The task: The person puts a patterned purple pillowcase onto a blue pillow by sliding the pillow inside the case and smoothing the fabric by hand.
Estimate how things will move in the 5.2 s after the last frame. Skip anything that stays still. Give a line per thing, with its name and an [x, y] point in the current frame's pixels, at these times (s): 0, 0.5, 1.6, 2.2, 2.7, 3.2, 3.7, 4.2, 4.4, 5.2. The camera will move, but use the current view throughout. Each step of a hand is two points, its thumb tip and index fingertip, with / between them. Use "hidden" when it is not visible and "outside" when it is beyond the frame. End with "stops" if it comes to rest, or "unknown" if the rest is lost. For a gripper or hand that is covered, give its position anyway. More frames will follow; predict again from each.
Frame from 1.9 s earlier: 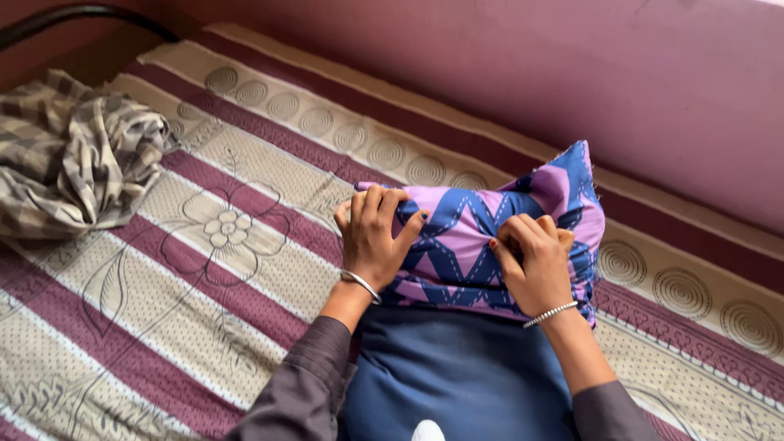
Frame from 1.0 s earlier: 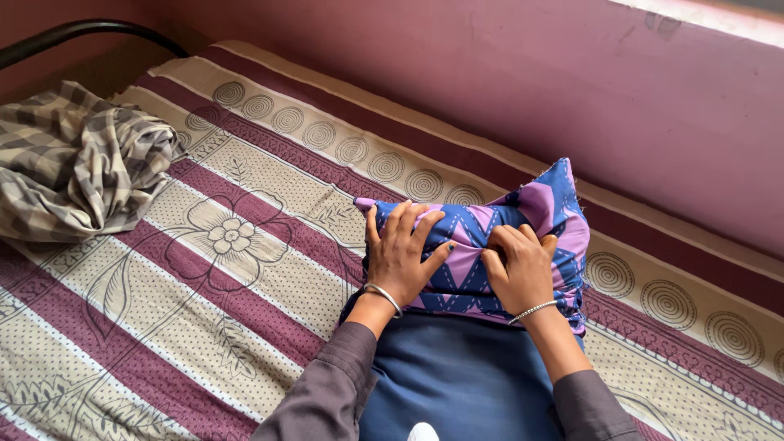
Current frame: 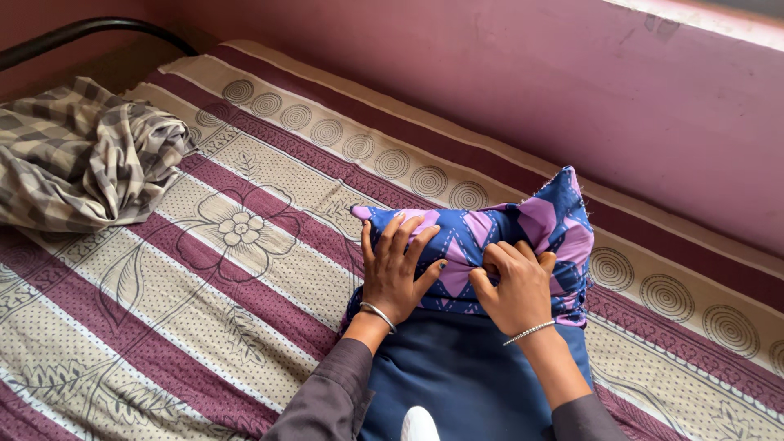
blue pillow: [463, 363] [465, 367] [452, 373] [456, 369] [452, 367] [460, 339] [461, 359] [465, 357] [466, 358] [470, 371]
left hand: [444, 263]/[435, 226] [439, 251]/[428, 221] [440, 238]/[425, 213] [445, 234]/[428, 207] [437, 263]/[427, 239] [430, 251]/[429, 242] [438, 262]/[435, 245] [434, 258]/[430, 246] [439, 263]/[436, 246] [434, 265]/[431, 248]
right hand: [471, 272]/[491, 276] [478, 238]/[496, 237] [472, 231]/[490, 247] [473, 227]/[490, 247] [481, 272]/[497, 289] [548, 227]/[559, 229] [552, 265]/[558, 268] [544, 197]/[541, 197] [564, 203]/[555, 208] [557, 232]/[562, 217]

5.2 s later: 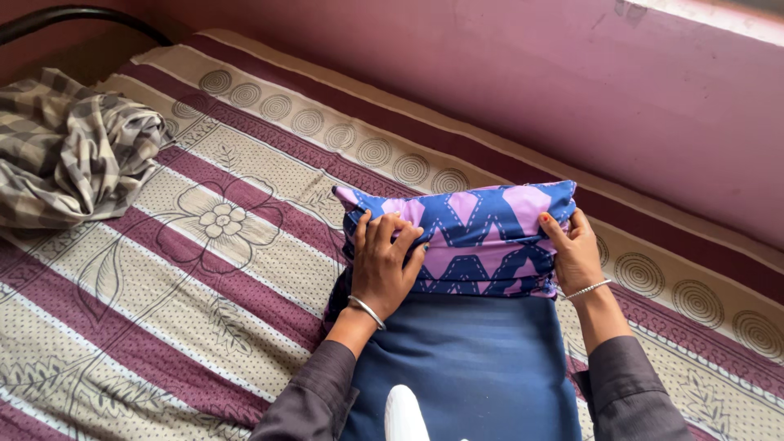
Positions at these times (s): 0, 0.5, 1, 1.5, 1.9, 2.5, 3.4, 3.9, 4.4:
purple and blue patterned pillowcase: [458, 241] [455, 245] [452, 238] [454, 240] [453, 236] [447, 222] [449, 229] [449, 232] [459, 225]
left hand: [423, 248]/[420, 231] [422, 250]/[419, 232] [416, 246]/[416, 220] [412, 245]/[413, 218] [414, 242]/[412, 216] [410, 266]/[400, 230] [413, 261]/[400, 262] [417, 265]/[398, 269] [377, 229]/[356, 208]
right hand: [544, 215]/[549, 201] [537, 229]/[541, 210] [534, 228]/[540, 211] [533, 239]/[549, 218] [533, 246]/[551, 221] [506, 266]/[522, 240] [508, 263]/[524, 257] [519, 255]/[517, 249] [527, 261]/[527, 257]

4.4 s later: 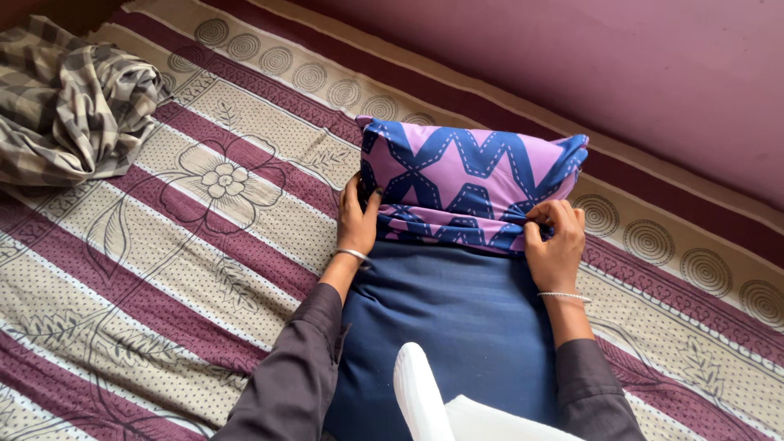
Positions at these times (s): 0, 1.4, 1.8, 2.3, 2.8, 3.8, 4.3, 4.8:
purple and blue patterned pillowcase: [463, 186] [448, 167] [451, 172] [444, 176] [453, 185] [441, 175] [448, 179] [443, 181]
blue pillow: [451, 314] [456, 292] [441, 296] [440, 295] [444, 301] [449, 294] [451, 303] [448, 302]
left hand: [379, 191]/[357, 170] [385, 225]/[368, 202] [380, 224]/[374, 191] [367, 211]/[362, 209] [375, 232]/[366, 219] [378, 199]/[371, 184] [379, 218]/[374, 217] [386, 235]/[364, 201]
right hand: [532, 222]/[532, 218] [447, 227]/[425, 206] [448, 229]/[446, 218] [501, 233]/[513, 206] [516, 231]/[523, 241] [517, 190]/[520, 187] [530, 219]/[532, 210] [542, 239]/[542, 239]

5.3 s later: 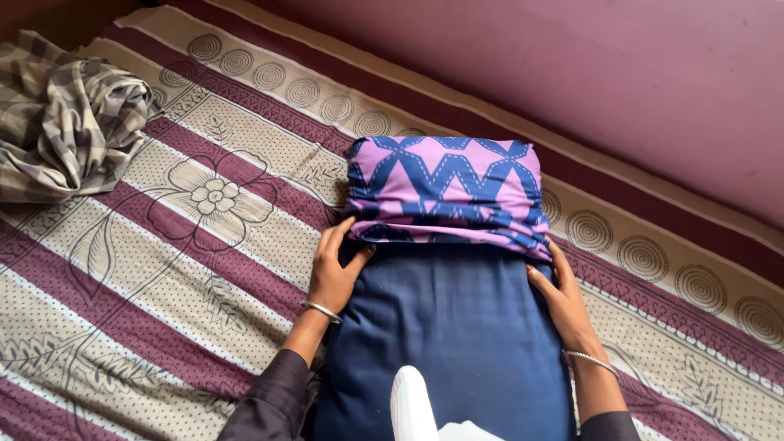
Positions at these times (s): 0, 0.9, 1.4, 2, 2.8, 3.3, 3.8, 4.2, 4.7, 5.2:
purple and blue patterned pillowcase: [445, 194] [418, 165] [426, 174] [436, 188] [423, 198] [423, 194] [416, 200] [409, 199] [416, 190] [471, 106]
blue pillow: [448, 312] [431, 288] [432, 306] [430, 318] [424, 325] [427, 321] [421, 325] [420, 323] [418, 315] [492, 300]
left hand: [370, 248]/[353, 218] [359, 219]/[357, 212] [373, 232]/[359, 233] [372, 251]/[356, 252] [376, 263]/[355, 269] [367, 236]/[359, 229] [359, 240]/[351, 252] [345, 248]/[342, 248] [332, 232]/[331, 215] [466, 168]/[474, 131]
right hand: [529, 271]/[541, 238] [513, 211]/[515, 207] [498, 233]/[517, 246] [507, 250]/[521, 274] [479, 269]/[499, 281] [467, 237]/[472, 219] [469, 243]/[477, 250] [394, 259]/[393, 222] [412, 256]/[415, 228] [477, 137]/[486, 107]

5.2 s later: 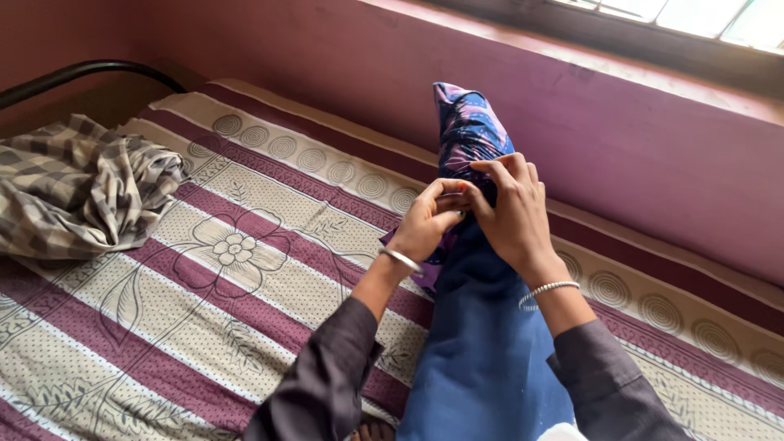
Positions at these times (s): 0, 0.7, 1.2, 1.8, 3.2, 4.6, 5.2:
purple and blue patterned pillowcase: [463, 165] [447, 161] [401, 163] [421, 180] [409, 195] [422, 201] [422, 213]
blue pillow: [488, 325] [482, 321] [449, 306] [449, 313] [426, 351] [436, 321] [437, 335]
left hand: [460, 214]/[466, 184] [446, 132]/[409, 129] [444, 144]/[441, 127] [432, 124]/[428, 121] [422, 132]/[414, 113] [418, 252]/[404, 219] [406, 277]/[403, 237]
right hand: [469, 190]/[475, 167] [473, 185]/[460, 166] [432, 189]/[425, 175] [439, 225]/[429, 212] [405, 256]/[410, 252] [495, 245]/[508, 229] [502, 275]/[503, 262]

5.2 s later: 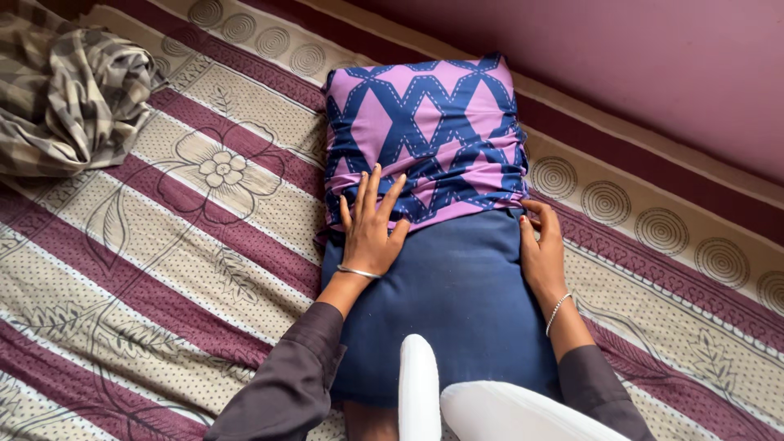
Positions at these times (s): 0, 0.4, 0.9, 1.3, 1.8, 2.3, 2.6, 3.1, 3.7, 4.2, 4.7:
purple and blue patterned pillowcase: [425, 145] [422, 160] [442, 169] [434, 166] [393, 157] [399, 154] [403, 144] [407, 153] stops
blue pillow: [441, 288] [442, 290] [445, 306] [440, 304] [429, 298] [437, 288] [445, 282] [442, 294] stops
left hand: [406, 223]/[401, 176] [411, 240]/[433, 196] [424, 246]/[421, 208] [397, 220]/[386, 225] [373, 217]/[366, 232] [370, 217]/[363, 209] [403, 173]/[393, 142] [426, 201]/[418, 154] [438, 214]/[414, 155] [433, 212]/[412, 157] [432, 209]/[412, 156]
right hand: [521, 219]/[523, 203] [530, 211]/[531, 188] [533, 227]/[536, 246] [521, 212]/[540, 196] [475, 220]/[475, 167] [505, 194]/[501, 169] [516, 171]/[511, 162] [498, 204]/[501, 208] [522, 207]/[531, 211] [513, 193]/[519, 196] [522, 190]/[525, 190]

